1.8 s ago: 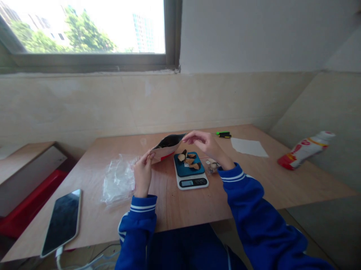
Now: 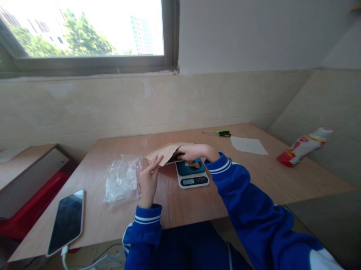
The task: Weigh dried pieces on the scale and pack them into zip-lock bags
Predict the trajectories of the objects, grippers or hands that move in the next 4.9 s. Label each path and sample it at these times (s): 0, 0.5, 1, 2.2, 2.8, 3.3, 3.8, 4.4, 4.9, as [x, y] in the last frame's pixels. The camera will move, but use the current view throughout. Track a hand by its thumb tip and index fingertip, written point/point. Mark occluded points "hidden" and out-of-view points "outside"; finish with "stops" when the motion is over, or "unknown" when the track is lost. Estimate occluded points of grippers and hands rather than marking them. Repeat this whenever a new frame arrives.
left hand: [159, 165]/[161, 156] [158, 165]/[160, 156] [148, 159]/[150, 155] [156, 171]/[160, 163] [156, 172]/[159, 163] [154, 171]/[157, 161] [153, 165]/[154, 157] stops

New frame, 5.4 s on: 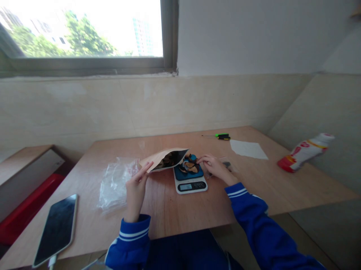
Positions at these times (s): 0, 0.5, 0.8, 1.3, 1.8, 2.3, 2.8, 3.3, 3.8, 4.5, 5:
brown paper pouch with red label: [164, 160] [164, 160] [162, 159] [148, 151] [153, 146] stops
clear zip-lock bag: hidden hidden hidden hidden hidden hidden hidden [121, 185] [126, 191] [185, 175] [183, 189]
small dark dried slice: hidden hidden hidden hidden hidden [221, 166] [232, 175] [233, 177] [227, 182] [231, 188] [231, 188]
left hand: [149, 171]/[151, 163] [149, 171]/[151, 163] [147, 170]/[149, 162] [134, 161]/[135, 160] [140, 156]/[140, 149] [137, 173]/[138, 167] [148, 192]/[148, 183] [144, 194]/[142, 191] [141, 197]/[141, 196] [185, 194]/[185, 189] [168, 191]/[168, 198]
right hand: [204, 161]/[197, 164] [202, 156]/[196, 157] [201, 159]/[195, 160] [203, 168]/[197, 168] [185, 174]/[184, 169] [227, 173]/[225, 171] [238, 182]/[236, 180] [240, 184]/[237, 183] [233, 187]/[229, 186] [208, 185]/[200, 188] [189, 195]/[188, 210]

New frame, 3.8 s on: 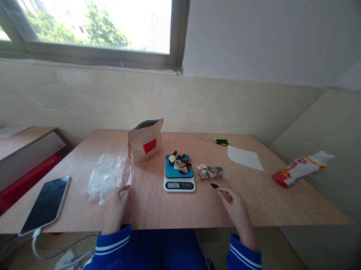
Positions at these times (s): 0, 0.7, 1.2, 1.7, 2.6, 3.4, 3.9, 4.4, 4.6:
clear zip-lock bag: [115, 180] [170, 172] [166, 186] [157, 166] [162, 166] [158, 169] [153, 171] [154, 173] [154, 174]
bunch of brown and cream dried pieces: [180, 163] [180, 163] [180, 163] [179, 160] [175, 155] [173, 157] [175, 158] [161, 156] [155, 178]
left hand: [128, 188]/[129, 188] [167, 190]/[169, 186] [150, 185]/[149, 192] [145, 166]/[146, 172] [161, 168]/[162, 168] [149, 170]/[150, 171] [142, 172]/[144, 172] [145, 172]/[147, 174] [143, 173]/[145, 175]
right hand: [220, 192]/[217, 191] [192, 186]/[185, 188] [173, 193]/[170, 207] [182, 170]/[178, 164] [181, 151]/[178, 153] [179, 149]/[174, 149] [173, 163]/[171, 155] [158, 165]/[164, 136] [173, 150]/[170, 141]

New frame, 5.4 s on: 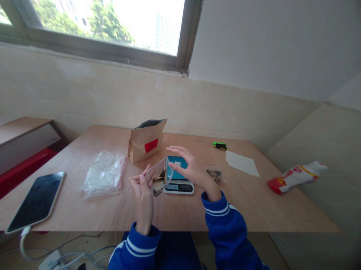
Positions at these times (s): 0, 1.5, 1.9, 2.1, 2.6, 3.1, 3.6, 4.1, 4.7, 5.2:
clear zip-lock bag: [157, 178] [174, 194] [175, 194] [173, 192] [173, 193] [173, 195] [173, 194] [172, 193] [173, 196] [170, 195]
bunch of brown and cream dried pieces: [158, 182] [174, 199] [174, 198] [172, 197] [173, 197] [172, 199] [173, 197] [172, 195] [173, 199] [170, 199]
left hand: [142, 173]/[143, 179] [155, 178]/[156, 181] [157, 179]/[157, 182] [153, 180]/[153, 183] [152, 180]/[156, 184] [157, 184]/[157, 184] [158, 184]/[157, 184] [157, 183]/[155, 183] [158, 185]/[158, 184] [142, 193]/[145, 183]
right hand: [171, 162]/[167, 149] [198, 180]/[194, 176] [201, 182]/[200, 181] [197, 183]/[196, 183] [192, 183]/[189, 184] [195, 185]/[189, 186] [194, 185]/[192, 185] [187, 185]/[186, 183] [187, 187]/[187, 187] [187, 185]/[185, 186]

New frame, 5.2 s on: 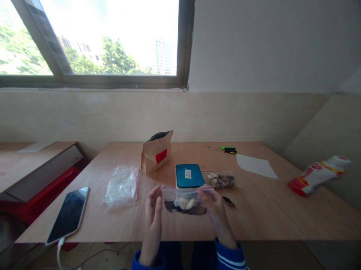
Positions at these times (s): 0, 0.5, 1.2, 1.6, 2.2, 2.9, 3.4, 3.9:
clear zip-lock bag: [184, 202] [191, 196] [200, 191] [208, 187] [209, 188] [192, 205] [192, 207] [191, 204]
bunch of brown and cream dried pieces: [184, 205] [191, 199] [198, 194] [206, 190] [207, 191] [192, 211] [192, 212] [189, 205]
left hand: [158, 200]/[160, 191] [140, 223]/[142, 221] [140, 220]/[144, 218] [139, 219]/[144, 218] [140, 216]/[144, 213] [176, 192]/[178, 197] [178, 196]/[180, 199] [181, 200]/[184, 200]
right hand: [199, 191]/[197, 192] [206, 189]/[204, 189] [213, 187]/[212, 186] [221, 184]/[219, 182] [222, 185]/[219, 184] [202, 199]/[201, 193] [203, 194]/[204, 200] [198, 198]/[196, 195]

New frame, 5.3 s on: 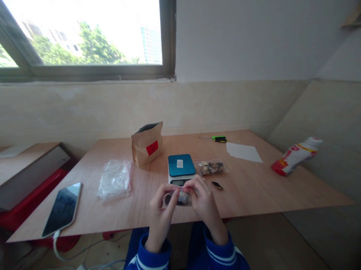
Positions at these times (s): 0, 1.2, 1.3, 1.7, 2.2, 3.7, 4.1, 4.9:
clear zip-lock bag: [178, 196] [174, 174] [175, 175] [174, 178] [173, 175] [175, 191] [172, 196] [175, 186]
bunch of brown and cream dried pieces: [179, 199] [174, 179] [175, 178] [174, 184] [173, 181] [175, 194] [172, 200] [175, 192]
left hand: [177, 193]/[179, 192] [165, 167]/[167, 173] [167, 168]/[169, 174] [171, 168]/[172, 169] [165, 164]/[167, 165] [161, 183]/[164, 182] [157, 181]/[158, 181] [149, 178]/[157, 174]
right hand: [186, 185]/[185, 192] [171, 163]/[172, 167] [175, 163]/[173, 168] [175, 167]/[173, 168] [171, 163]/[171, 165] [183, 179]/[181, 186] [190, 186]/[185, 189] [189, 188]/[190, 176]

